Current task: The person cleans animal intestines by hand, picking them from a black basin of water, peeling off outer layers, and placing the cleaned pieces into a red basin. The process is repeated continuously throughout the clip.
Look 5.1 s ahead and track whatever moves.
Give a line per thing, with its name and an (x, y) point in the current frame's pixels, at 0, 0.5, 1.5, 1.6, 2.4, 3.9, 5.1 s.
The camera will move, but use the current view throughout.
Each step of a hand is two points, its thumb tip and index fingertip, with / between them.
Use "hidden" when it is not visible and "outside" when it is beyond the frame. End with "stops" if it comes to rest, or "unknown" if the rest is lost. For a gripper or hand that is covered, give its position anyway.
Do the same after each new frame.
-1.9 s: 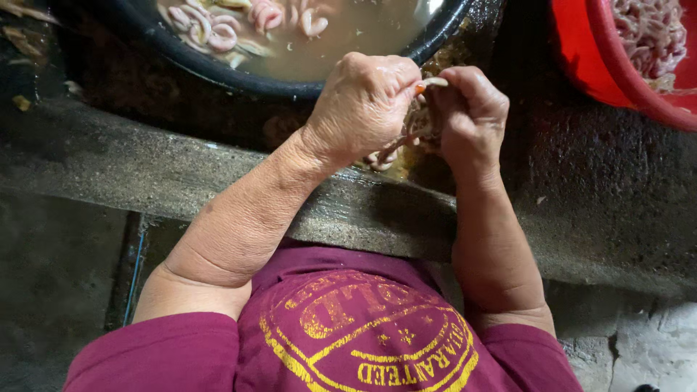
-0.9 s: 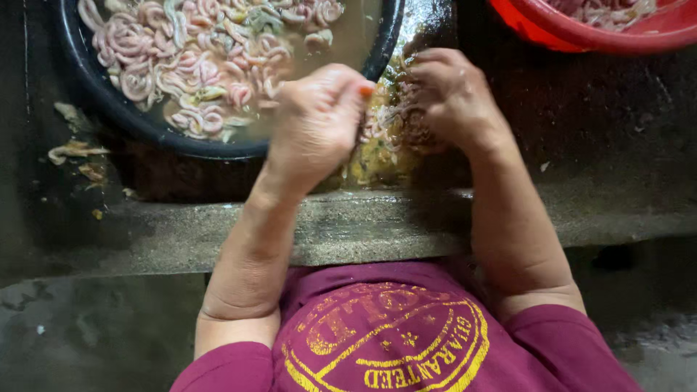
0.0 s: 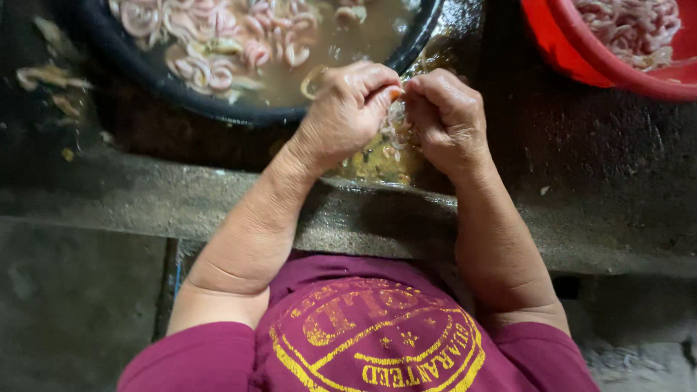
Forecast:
pale pink intestine strand: (401, 94) (393, 89) (391, 98) (407, 128) (388, 77) (402, 112) (361, 94)
left hand: (400, 94)/(403, 85) (355, 77)/(359, 77) (364, 66)/(376, 52) (391, 92)/(402, 67) (351, 53)/(358, 66) (385, 55)/(392, 61) (311, 18)/(314, 32)
right hand: (411, 98)/(410, 89) (439, 97)/(431, 95) (414, 109)/(405, 101) (415, 105)/(404, 96) (420, 100)/(417, 96) (439, 112)/(424, 96) (422, 114)/(415, 113)

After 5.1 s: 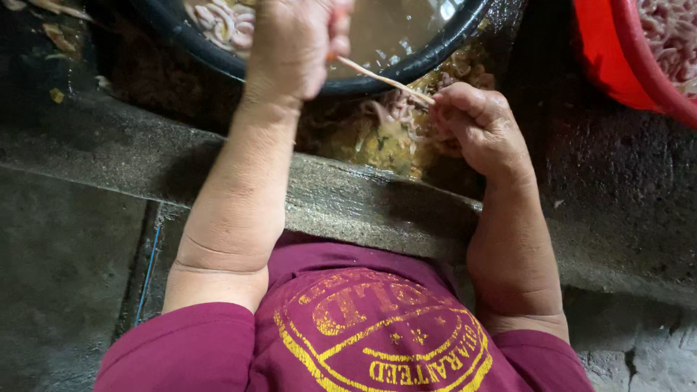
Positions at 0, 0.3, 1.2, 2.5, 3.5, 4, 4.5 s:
pale pink intestine strand: (387, 81) (372, 78) (448, 129) (455, 124) (456, 90) (461, 120) (430, 136)
right hand: (444, 111)/(437, 109) (444, 110)/(438, 106) (456, 97)/(454, 95) (472, 95)/(466, 95) (461, 101)/(458, 96) (433, 143)/(427, 125) (457, 127)/(446, 99)

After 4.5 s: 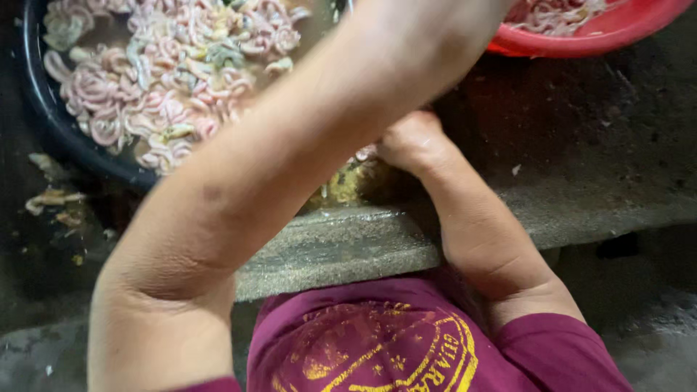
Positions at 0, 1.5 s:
pale pink intestine strand: (366, 151) (361, 168)
left hand: (422, 35)/(417, 37) (342, 131)/(338, 131)
right hand: (385, 134)/(367, 113) (358, 132)/(343, 120)

